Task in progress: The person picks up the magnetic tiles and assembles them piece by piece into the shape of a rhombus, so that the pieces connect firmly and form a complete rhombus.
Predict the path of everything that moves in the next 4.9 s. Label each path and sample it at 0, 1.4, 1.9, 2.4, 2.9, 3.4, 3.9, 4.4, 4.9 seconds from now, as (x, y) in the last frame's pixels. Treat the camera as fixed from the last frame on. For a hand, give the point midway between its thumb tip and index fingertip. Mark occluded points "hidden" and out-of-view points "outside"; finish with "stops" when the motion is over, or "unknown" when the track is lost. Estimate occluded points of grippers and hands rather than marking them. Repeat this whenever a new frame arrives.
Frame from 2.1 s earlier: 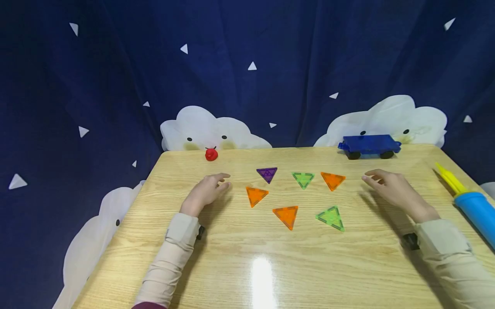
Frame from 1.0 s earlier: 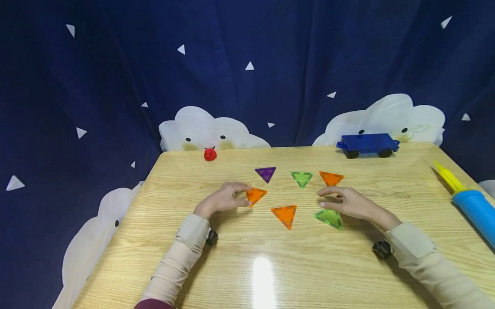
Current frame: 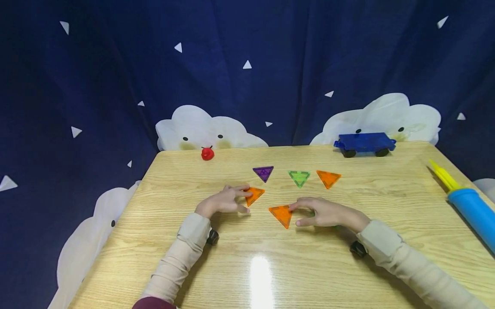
orange triangular magnetic tile: (253, 195) (252, 200) (252, 200) (251, 200) (252, 203) (257, 209) (260, 210) stops
left hand: (253, 202) (255, 200) (254, 203) (251, 203) (255, 203) (258, 208) (261, 209) (262, 210) (266, 207)
right hand: (293, 216) (286, 213) (284, 215) (285, 217) (285, 214) stops

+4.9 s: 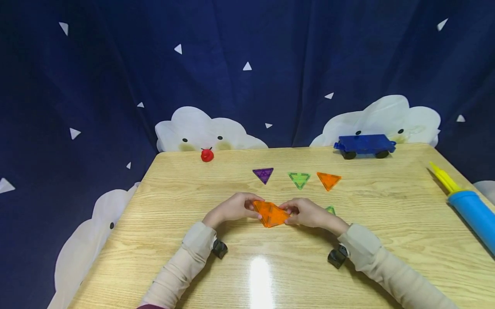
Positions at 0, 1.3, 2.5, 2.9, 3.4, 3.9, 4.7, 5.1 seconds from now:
purple triangular magnetic tile: (264, 174) (264, 174) (264, 174) (262, 175) (266, 179) (271, 184) (276, 191) (275, 189)
right hand: (284, 214) (279, 214) (267, 182) (266, 185) (270, 191) (277, 197) (283, 190) (279, 187)

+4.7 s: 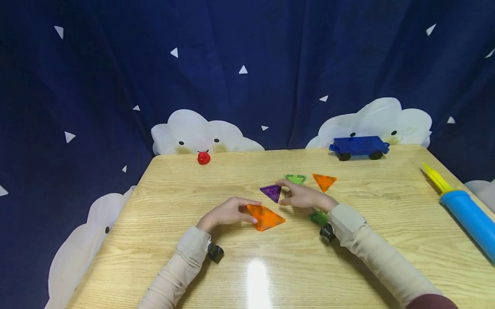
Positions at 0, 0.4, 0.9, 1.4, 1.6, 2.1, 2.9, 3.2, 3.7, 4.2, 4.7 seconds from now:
purple triangular magnetic tile: (272, 192) (271, 191) (274, 193) (276, 195) (277, 195) (278, 198) (277, 203) (277, 203) (276, 202) stops
left hand: (262, 211) (262, 212) (262, 212) (262, 212) (262, 212) (262, 211) (262, 210) (263, 209) (265, 201) (266, 201) (269, 202)
right hand: (279, 192) (275, 188) (275, 193) (277, 196) (280, 195) (283, 195) (282, 199) (281, 199) (279, 200) (275, 201) (273, 203)

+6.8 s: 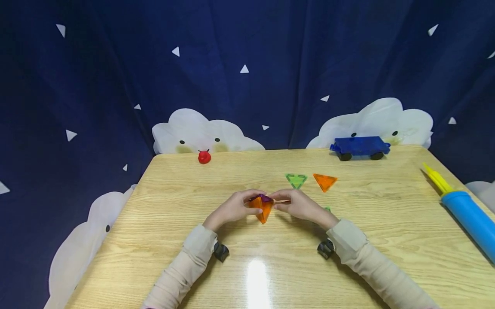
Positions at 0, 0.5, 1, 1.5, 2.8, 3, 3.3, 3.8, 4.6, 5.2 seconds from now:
orange triangular magnetic tile: (258, 207) (249, 202) (241, 196) (240, 195) (241, 195) (237, 197) stops
orange triangular magnetic tile: (266, 209) (259, 204) (249, 198) stops
purple triangular magnetic tile: (265, 198) (257, 194) (245, 188) stops
green triangular magnetic tile: (327, 210) (327, 210) (327, 210) (322, 218) (312, 223) (311, 223) (310, 223) (310, 223) (309, 223) (301, 223)
left hand: (267, 202) (258, 197) (248, 190) (247, 190) (248, 188) (254, 181) (274, 187) (302, 220) (299, 229) (294, 226)
right hand: (275, 201) (297, 193) (324, 199) (331, 214) (313, 224) (312, 223) (318, 214) (326, 195) (325, 199) (330, 200)

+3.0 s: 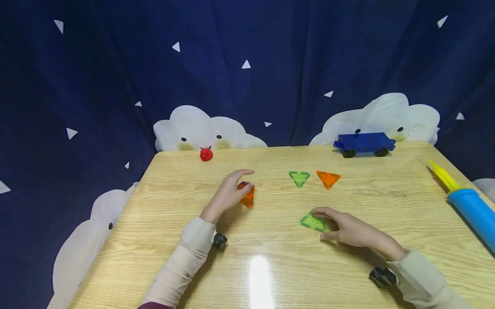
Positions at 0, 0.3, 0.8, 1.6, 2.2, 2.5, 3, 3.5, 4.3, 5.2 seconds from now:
orange triangular magnetic tile: (328, 179) (328, 179) (328, 179) (327, 181) (327, 189) (328, 189) (327, 188) (329, 195) (330, 203) (330, 209)
left hand: (256, 179) (277, 185) (305, 218) (302, 227) (297, 224) (303, 219) (309, 217) (308, 219) (317, 223) (313, 219)
right hand: (316, 222) (321, 212) (329, 193) (329, 197) (334, 198) (334, 185) (329, 186) (329, 194) (328, 202) (327, 209)

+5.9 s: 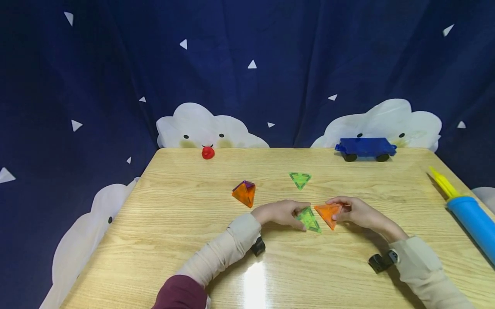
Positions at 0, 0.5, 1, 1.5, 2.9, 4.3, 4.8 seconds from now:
green triangular magnetic tile: (309, 220) (309, 219) (306, 217) (303, 214) stops
orange triangular magnetic tile: (328, 214) (323, 214) (321, 215) (317, 216) stops
green triangular magnetic tile: (300, 179) (300, 179) (300, 179) (300, 179) (300, 179) (313, 188) (317, 192)
right hand: (331, 210) (324, 211) (324, 215) (320, 217) (312, 184) (324, 198) (329, 197)

